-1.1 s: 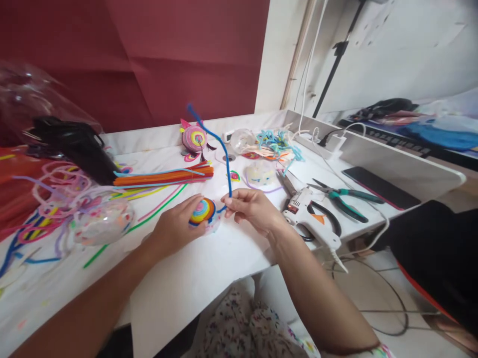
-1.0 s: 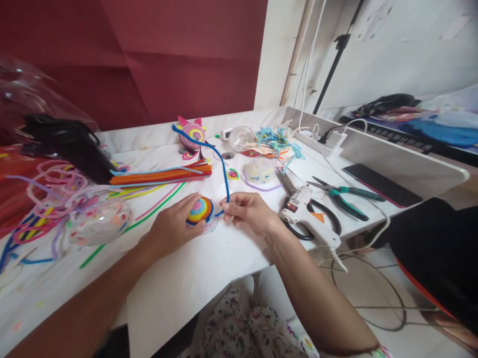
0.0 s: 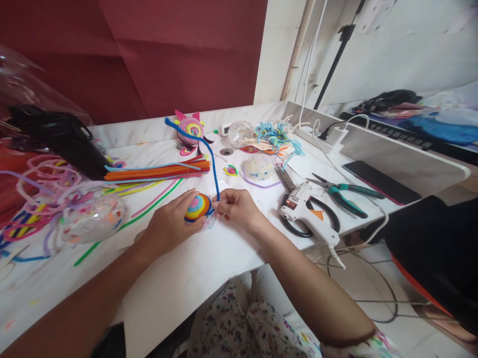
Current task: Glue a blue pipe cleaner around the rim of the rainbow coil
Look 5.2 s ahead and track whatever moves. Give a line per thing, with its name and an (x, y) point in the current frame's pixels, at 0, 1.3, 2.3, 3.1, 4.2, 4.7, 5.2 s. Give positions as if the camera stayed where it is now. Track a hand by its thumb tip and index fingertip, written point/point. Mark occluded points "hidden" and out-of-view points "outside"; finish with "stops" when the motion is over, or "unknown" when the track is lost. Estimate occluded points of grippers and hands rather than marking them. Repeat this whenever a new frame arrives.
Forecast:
blue pipe cleaner: (208, 146) (198, 152) (195, 177) (193, 176) (190, 179) stops
right hand: (205, 206)/(213, 205) (199, 202)/(216, 202) (214, 201)/(211, 199) (209, 204)/(199, 202) (211, 205)/(203, 213) (208, 208)/(199, 216) (209, 208)/(199, 215)

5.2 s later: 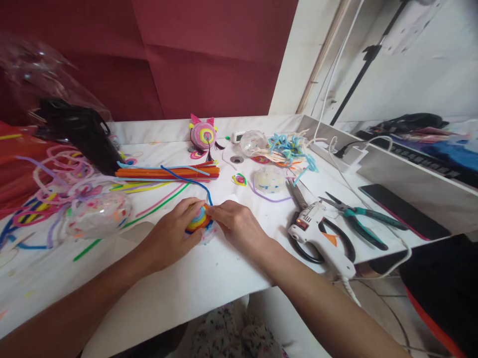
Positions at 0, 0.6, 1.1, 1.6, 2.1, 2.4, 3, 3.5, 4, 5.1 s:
right hand: (215, 216)/(204, 221) (212, 215)/(201, 212) (213, 219)/(201, 208) (211, 221)/(201, 209) (210, 224)/(203, 209) (210, 223)/(202, 209) (211, 224)/(202, 207) (212, 225)/(204, 205) stops

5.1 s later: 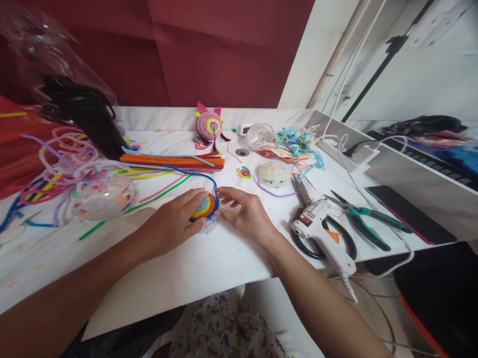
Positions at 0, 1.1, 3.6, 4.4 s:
white hot glue gun: (320, 231) (320, 231) (306, 249) (257, 243)
right hand: (216, 212)/(209, 192) (212, 215)/(208, 202) (298, 264)/(304, 306) (246, 250)/(234, 268)

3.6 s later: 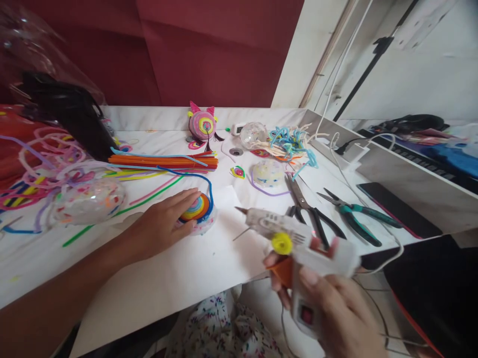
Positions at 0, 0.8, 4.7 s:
white hot glue gun: (299, 249) (251, 244) hidden
right hand: (291, 263)/(298, 306) (238, 252)/(227, 270) unknown

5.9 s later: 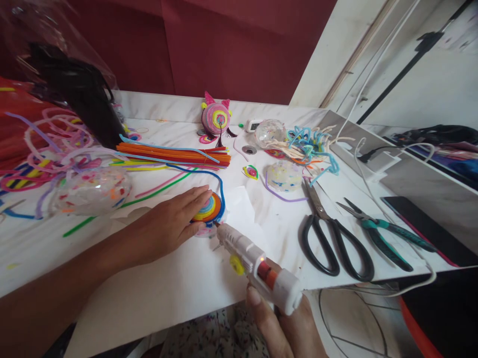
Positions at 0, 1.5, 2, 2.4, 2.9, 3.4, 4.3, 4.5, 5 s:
right hand: (249, 290)/(246, 255) (244, 289)/(236, 255) (249, 296)/(249, 254) (246, 293)/(238, 264) (248, 297)/(243, 262) (251, 297)/(243, 264) stops

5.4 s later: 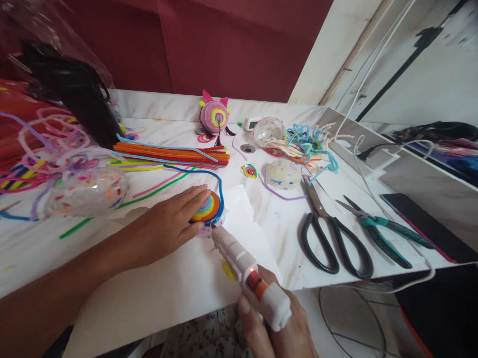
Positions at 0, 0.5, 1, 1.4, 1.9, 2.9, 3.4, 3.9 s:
right hand: (246, 300)/(237, 271) (244, 297)/(237, 271) (248, 297)/(240, 268) (247, 295)/(239, 268) (247, 295)/(238, 271) (247, 296)/(236, 271) (249, 292)/(241, 266) (247, 290)/(240, 265)

